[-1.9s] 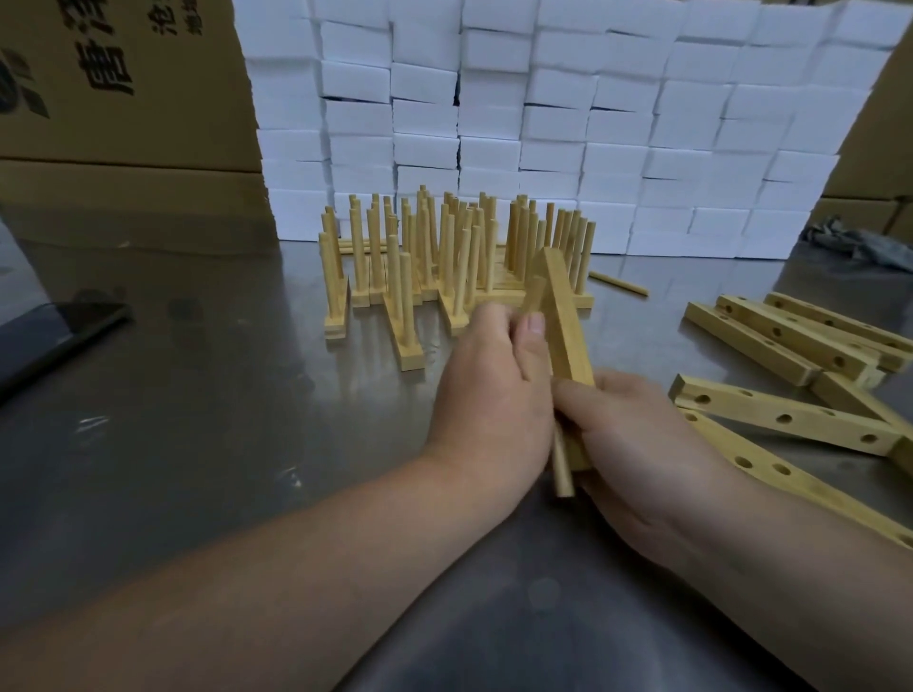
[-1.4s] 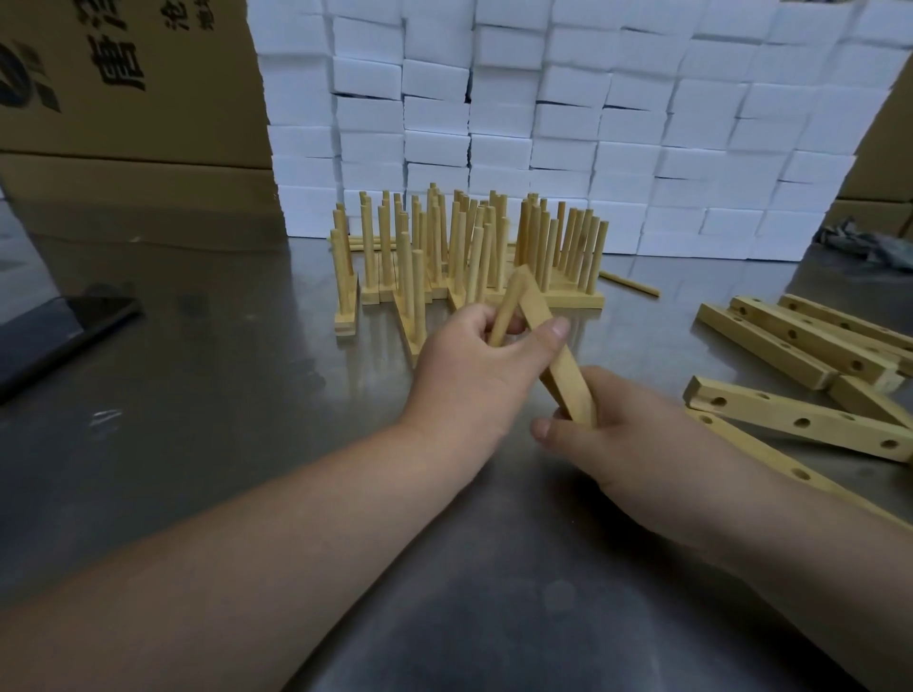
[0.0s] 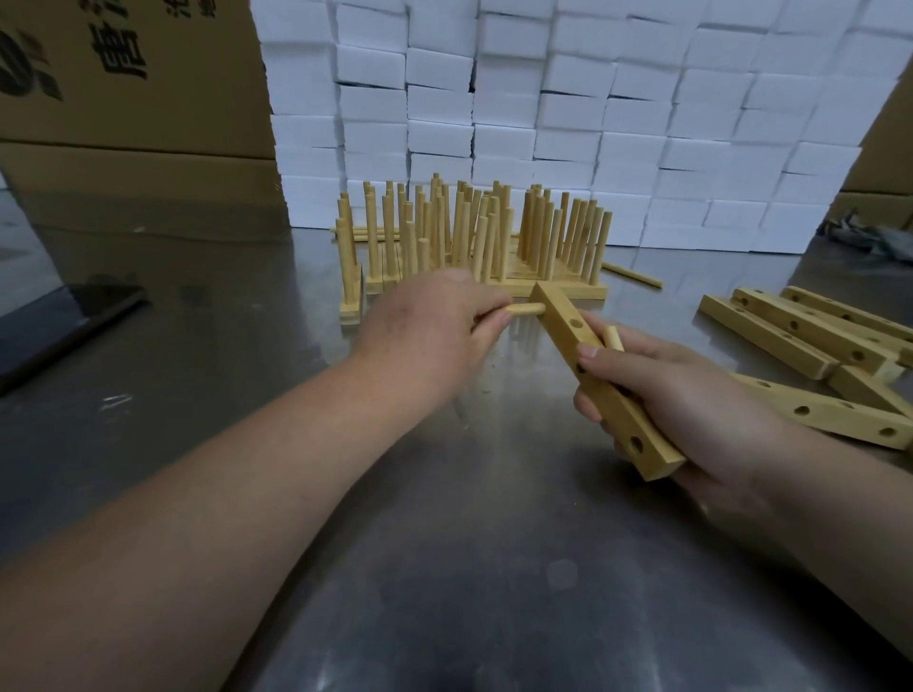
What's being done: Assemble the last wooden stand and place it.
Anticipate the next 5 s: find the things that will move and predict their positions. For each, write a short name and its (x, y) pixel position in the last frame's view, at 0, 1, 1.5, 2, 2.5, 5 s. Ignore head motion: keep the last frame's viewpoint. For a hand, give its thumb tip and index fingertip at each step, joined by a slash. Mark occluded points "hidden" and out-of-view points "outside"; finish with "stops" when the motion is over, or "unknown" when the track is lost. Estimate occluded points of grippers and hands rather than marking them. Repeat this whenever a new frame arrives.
wooden base bar with holes: (605, 380) (595, 367) (584, 411) (614, 344) (637, 334) (684, 309)
wooden dowel: (511, 310) (515, 288) (524, 260) (533, 232) (549, 239) (668, 183)
wooden dowel: (613, 342) (612, 336) (597, 354) (523, 291) (560, 315) (642, 256)
left hand: (510, 300)/(518, 299) (531, 281)/(514, 248) (590, 329)/(600, 340) (502, 264)/(506, 256) (531, 305)/(555, 300) unknown
right hand: (570, 339)/(550, 304) (557, 332)/(551, 317) (527, 373)/(516, 323) (602, 318)/(576, 316) (621, 313)/(597, 312) (682, 294)/(668, 312)

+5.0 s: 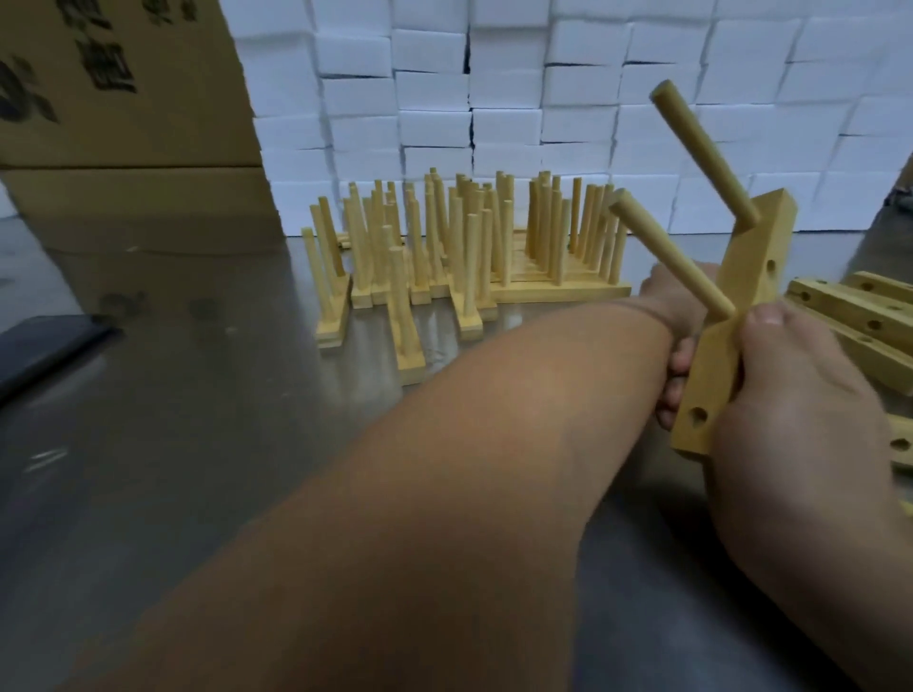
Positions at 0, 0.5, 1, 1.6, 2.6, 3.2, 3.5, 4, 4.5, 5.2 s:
wooden base bar with holes: (733, 322) (702, 325) (661, 349) (658, 347) (643, 337) (610, 437) (507, 383) (487, 381) (479, 388) (514, 411)
wooden dowel: (705, 154) (630, 182) (562, 224) (542, 233) (518, 236) (454, 293) (399, 256) (391, 307) (394, 373) (431, 327)
wooden dowel: (672, 254) (617, 281) (566, 313) (552, 329) (537, 336) (549, 316) (497, 285) (478, 303) (459, 351) (518, 330)
wooden dowel: hidden (569, 380) (590, 449) (576, 469) (560, 456) (696, 338) (615, 304) (560, 304) (516, 337) (596, 316)
right hand: (730, 302)/(711, 329) (715, 305)/(686, 300) (667, 321)/(630, 305) (660, 322)/(628, 297) (659, 311)/(599, 306) (592, 397)/(527, 447) (601, 345)/(560, 383) (562, 399)/(568, 403) (570, 405)/(546, 415) (532, 442)/(543, 345)

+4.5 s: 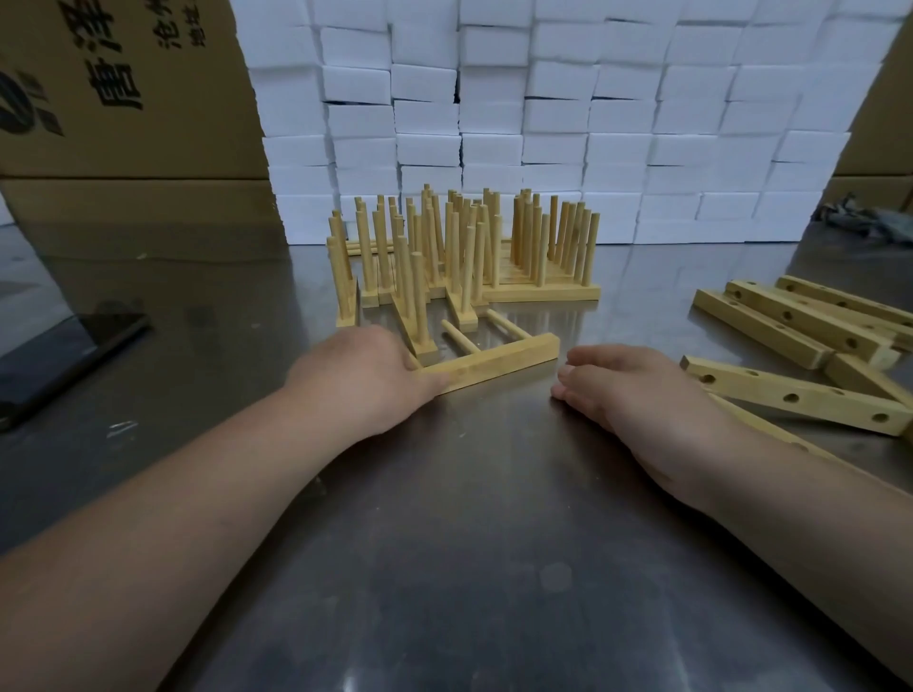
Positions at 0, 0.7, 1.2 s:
wooden base bar with holes: (478, 368) (507, 384) (480, 361)
wooden dowel: (408, 357) (440, 318) (421, 308)
wooden dowel: (461, 338) (510, 319) (487, 303)
wooden dowel: (508, 325) (570, 306) (547, 294)
left hand: (453, 365)/(406, 388) (446, 386)/(436, 385) (437, 353)/(417, 365)
right hand: (552, 375)/(533, 383) (523, 405)/(529, 332) (511, 411)/(525, 332)

